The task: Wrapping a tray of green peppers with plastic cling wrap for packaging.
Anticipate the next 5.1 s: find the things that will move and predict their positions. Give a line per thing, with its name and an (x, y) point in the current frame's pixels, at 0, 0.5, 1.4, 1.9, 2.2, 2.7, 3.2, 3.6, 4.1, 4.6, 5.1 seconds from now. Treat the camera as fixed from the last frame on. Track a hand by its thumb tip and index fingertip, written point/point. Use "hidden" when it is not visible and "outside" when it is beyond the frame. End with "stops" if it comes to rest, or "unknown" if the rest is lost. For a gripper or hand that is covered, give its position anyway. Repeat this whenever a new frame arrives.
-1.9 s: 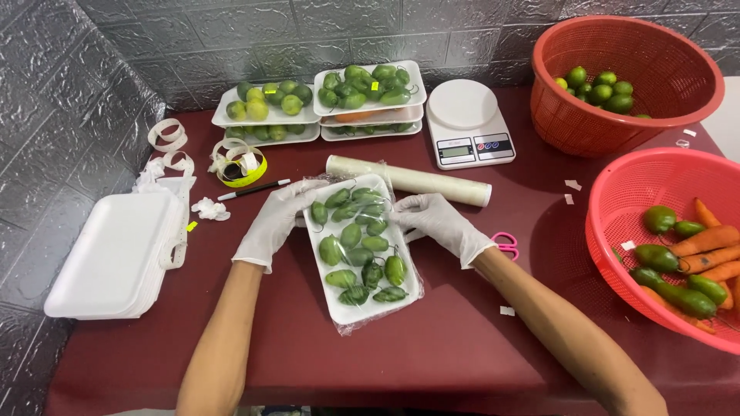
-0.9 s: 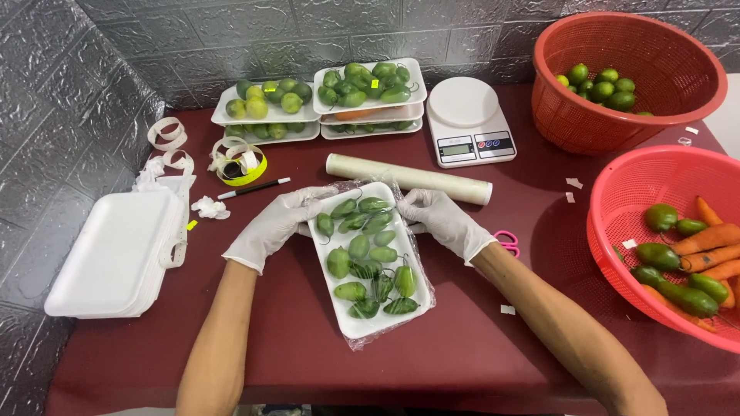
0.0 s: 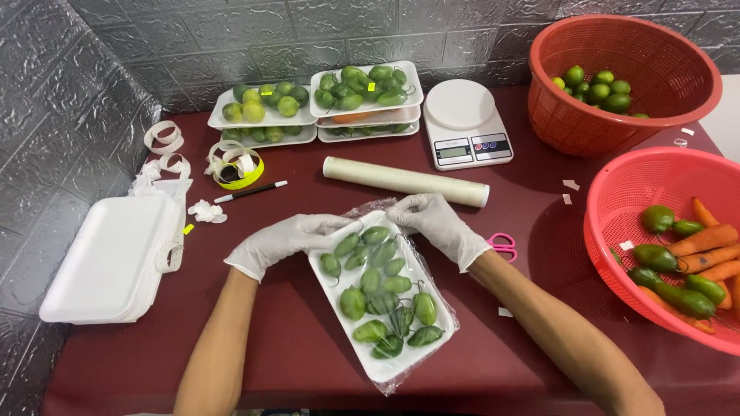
white foam tray of green peppers in cling wrap: (380, 296) (380, 308) (361, 276) (361, 291) (360, 295) (353, 295) (348, 305) (345, 298) (339, 291) (345, 304) (350, 317)
left hand: (340, 241)/(354, 221) (369, 244)/(374, 239) (339, 226)/(346, 217) (349, 235)/(355, 223) (356, 238)/(354, 232) (340, 245)/(339, 238) (369, 265)/(369, 252) (355, 258)/(356, 241) (345, 252)/(347, 236) (337, 262)/(344, 247) (369, 233)/(369, 229)
right hand: (381, 217)/(386, 214) (365, 227)/(367, 219) (375, 250)/(377, 246) (371, 250)/(376, 243) (368, 255)/(372, 248) (381, 250)/(383, 244) (369, 252)/(374, 250) (384, 255)/(385, 249) (394, 272)/(388, 246) (373, 238)/(374, 236) (369, 244)/(370, 241)

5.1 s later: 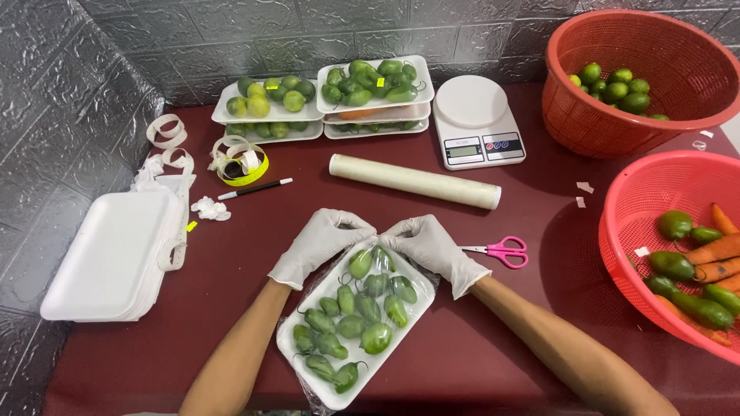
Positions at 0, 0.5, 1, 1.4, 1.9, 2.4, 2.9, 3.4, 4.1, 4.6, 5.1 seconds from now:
white foam tray of green peppers in cling wrap: (355, 320) (358, 321) (359, 321) (359, 316) (354, 315) (350, 307) (346, 313) (341, 305) (341, 296) (345, 294) (351, 299)
left hand: (376, 234)/(376, 230) (379, 230)/(369, 215) (383, 238)/(380, 238) (381, 232)/(377, 232) (380, 239)/(376, 231) (375, 226)/(376, 223) (383, 243)/(384, 238) (369, 233)/(366, 225) (359, 220)/(357, 214) stops
right hand: (376, 245)/(377, 242) (377, 241)/(379, 239) (376, 236)/(378, 236) (382, 218)/(379, 226) (384, 246)/(386, 243) (382, 241)/(386, 245) (380, 241)/(384, 243) (386, 243)/(389, 239) (390, 236)/(394, 232) (390, 226)/(389, 227) (383, 226)/(379, 227)

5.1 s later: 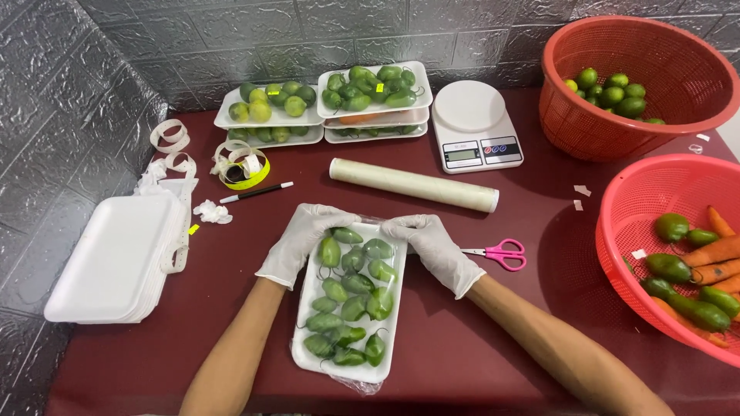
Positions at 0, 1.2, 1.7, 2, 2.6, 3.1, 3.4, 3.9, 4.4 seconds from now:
white foam tray of green peppers in cling wrap: (350, 300) (345, 262) (320, 265) stops
left hand: (357, 223)/(358, 219) (305, 189)/(292, 185) (347, 221)/(340, 233) (344, 216)/(345, 229) (347, 221)/(346, 229) (352, 221)/(347, 230) (352, 220)/(348, 228) (352, 220)/(347, 227) (358, 224)/(352, 229)
right hand: (382, 229)/(379, 230) (390, 215)/(377, 210) (371, 251)/(365, 234) (375, 243)/(376, 240) (370, 243)/(366, 248) (368, 242)/(370, 240) (365, 242)/(365, 235) (373, 237)/(370, 242) (370, 238)/(370, 257)

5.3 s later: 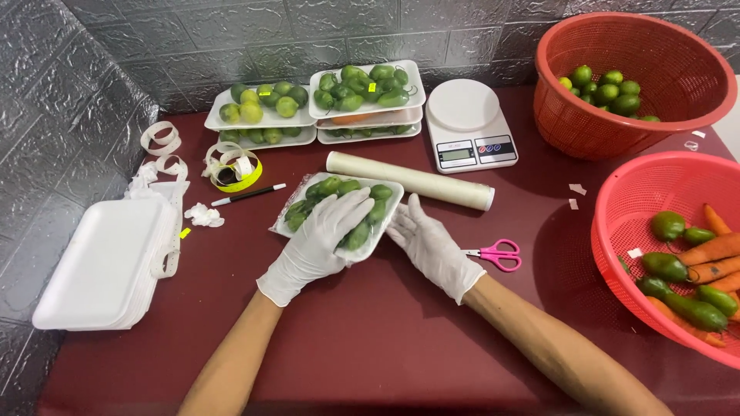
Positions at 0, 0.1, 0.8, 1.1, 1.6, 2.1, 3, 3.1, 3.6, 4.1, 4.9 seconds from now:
white foam tray of green peppers in cling wrap: (340, 215) (341, 214) (345, 218) (342, 223) (341, 221) (341, 219) (315, 220) (316, 228) stops
left hand: (351, 248)/(373, 201) (346, 247)/(373, 201) (351, 246)/(373, 212) (351, 250)/(370, 221) (365, 243)/(357, 221) (371, 238)/(353, 216) (344, 220)/(359, 190) (347, 226)/(361, 195) stops
right hand: (405, 185)/(388, 200) (400, 186)/(384, 206) (378, 219)/(390, 207) (383, 230)/(389, 219) (389, 228)/(389, 227) (385, 234)/(385, 226) (362, 235)/(378, 216) (363, 251)/(380, 217) (369, 235)/(380, 227) (380, 239)/(379, 232) (381, 224)/(382, 232)

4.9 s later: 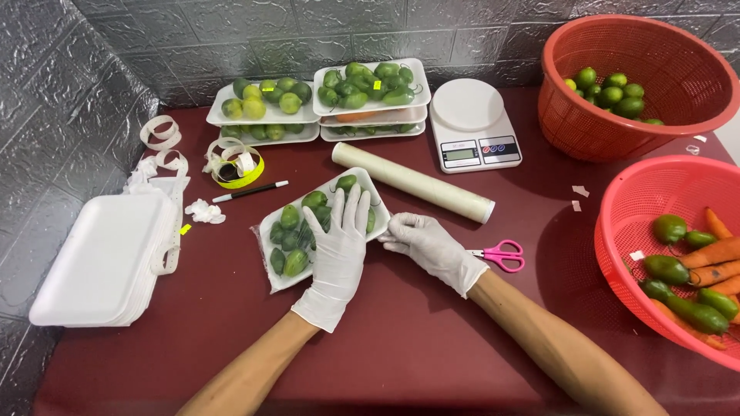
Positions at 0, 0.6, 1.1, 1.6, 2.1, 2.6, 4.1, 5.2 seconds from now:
white foam tray of green peppers in cling wrap: (324, 229) (335, 216) stops
left hand: (353, 228)/(368, 194) (356, 237)/(369, 192) (359, 235)/(372, 196) (367, 230)/(375, 197) (362, 226)/(365, 195) (362, 227)/(366, 193) (377, 248)/(389, 240) (356, 240)/(364, 231)
right hand: (386, 223)/(386, 231) (384, 225)/(379, 230) (383, 229)/(399, 210) (381, 233)/(384, 224) (388, 251)/(382, 206) (403, 240)/(384, 210) (383, 238)/(392, 234) (391, 224)/(403, 195)

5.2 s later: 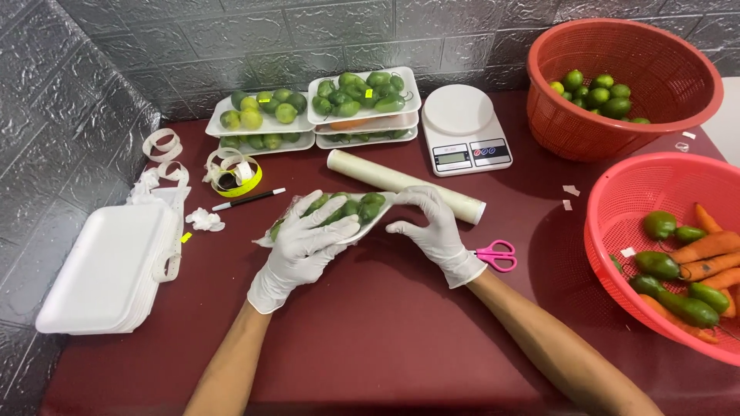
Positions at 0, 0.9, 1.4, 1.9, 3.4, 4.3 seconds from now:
white foam tray of green peppers in cling wrap: (331, 220) (346, 221) (341, 221) (356, 213) (350, 206) (356, 201)
left hand: (348, 241)/(355, 232) (367, 248)/(375, 244) (372, 249)/(380, 242) (339, 232)/(355, 203) (363, 235)/(369, 230) (354, 231)/(353, 188)
right hand: (384, 226)/(394, 197) (385, 232)/(390, 225) (384, 236)/(387, 229) (386, 224)/(393, 210) (378, 211)/(371, 229) (375, 221)/(380, 221)

